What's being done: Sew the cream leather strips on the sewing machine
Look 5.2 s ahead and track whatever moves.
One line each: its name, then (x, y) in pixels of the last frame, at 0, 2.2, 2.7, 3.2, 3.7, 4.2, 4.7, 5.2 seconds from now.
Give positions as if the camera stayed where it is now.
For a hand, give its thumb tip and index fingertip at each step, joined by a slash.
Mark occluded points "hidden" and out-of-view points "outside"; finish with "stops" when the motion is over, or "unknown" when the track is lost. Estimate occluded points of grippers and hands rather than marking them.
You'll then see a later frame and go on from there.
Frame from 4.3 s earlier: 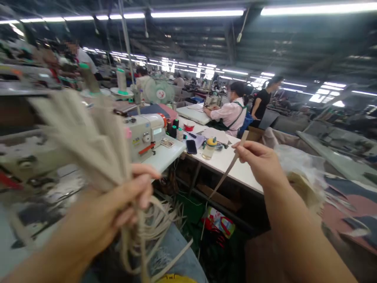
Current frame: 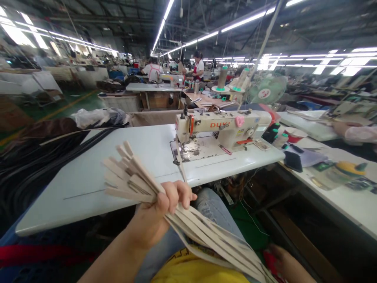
bundle of cream leather strips: (197, 228) (225, 161) (228, 180) (227, 183) (218, 184) (210, 186) (208, 184) (207, 181)
single cream leather strip: (181, 167) (181, 167) (181, 167) (173, 169) (178, 164) (185, 166) stops
left hand: (164, 196)/(171, 216) (209, 149)/(207, 150) (170, 160)/(171, 158) (169, 144)/(180, 150) (181, 153)/(183, 156) (190, 161)/(190, 157) (188, 160)/(188, 154) (188, 161)/(188, 154)

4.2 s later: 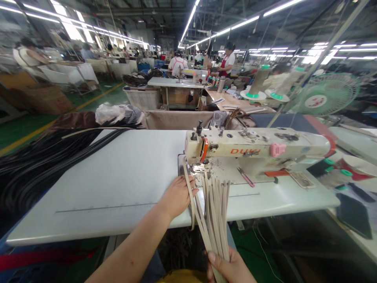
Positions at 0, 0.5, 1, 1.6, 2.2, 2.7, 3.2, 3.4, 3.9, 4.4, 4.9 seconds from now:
bundle of cream leather strips: (218, 232) (216, 228) (214, 226) (214, 224) (216, 224) (215, 229) stops
left hand: (197, 189)/(198, 182) (195, 187)/(196, 178) (195, 187)/(196, 177) (195, 187)/(196, 177) (193, 185)/(195, 175) stops
right hand: (209, 250)/(209, 254) (207, 245)/(207, 250) (205, 243)/(206, 247) (205, 239)/(203, 243) (208, 239)/(206, 243) (208, 248)/(204, 250) stops

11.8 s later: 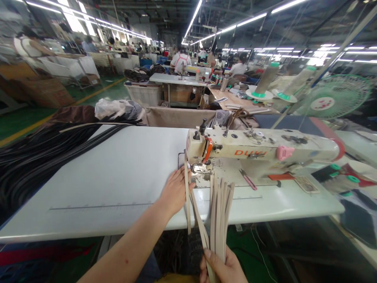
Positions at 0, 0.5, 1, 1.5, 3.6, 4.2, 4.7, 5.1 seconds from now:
bundle of cream leather strips: (218, 231) (219, 226) (217, 224) (216, 222) hidden hidden hidden (219, 234)
single cream leather strip: (187, 195) (189, 194) (191, 193) (191, 192) (189, 193) (188, 191) (184, 187) (162, 183)
left hand: (193, 183)/(192, 173) (192, 185)/(195, 176) (195, 187)/(197, 176) (196, 187)/(197, 176) (192, 183)/(194, 174) (193, 184)/(194, 174) (187, 178)/(187, 170) (159, 164)/(160, 157)
right hand: (206, 248)/(206, 256) (206, 241)/(206, 249) (205, 237)/(204, 246) (204, 235)/(204, 245) unknown

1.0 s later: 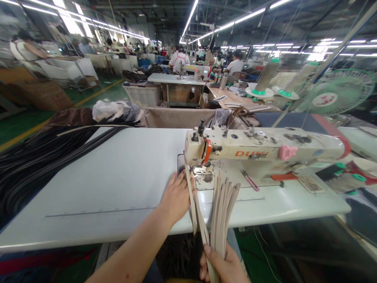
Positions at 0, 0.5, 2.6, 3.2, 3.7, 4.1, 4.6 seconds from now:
bundle of cream leather strips: (218, 228) (217, 226) hidden hidden hidden (220, 238) (220, 237)
single cream leather strip: (191, 196) (191, 195) (189, 195) (188, 194) (183, 190) (161, 186) (176, 194)
left hand: (194, 189)/(197, 178) (196, 189)/(196, 177) (191, 186)/(194, 176) (193, 186)/(194, 176) (186, 180)/(186, 171) (157, 167)/(159, 159) (176, 172)/(182, 168)

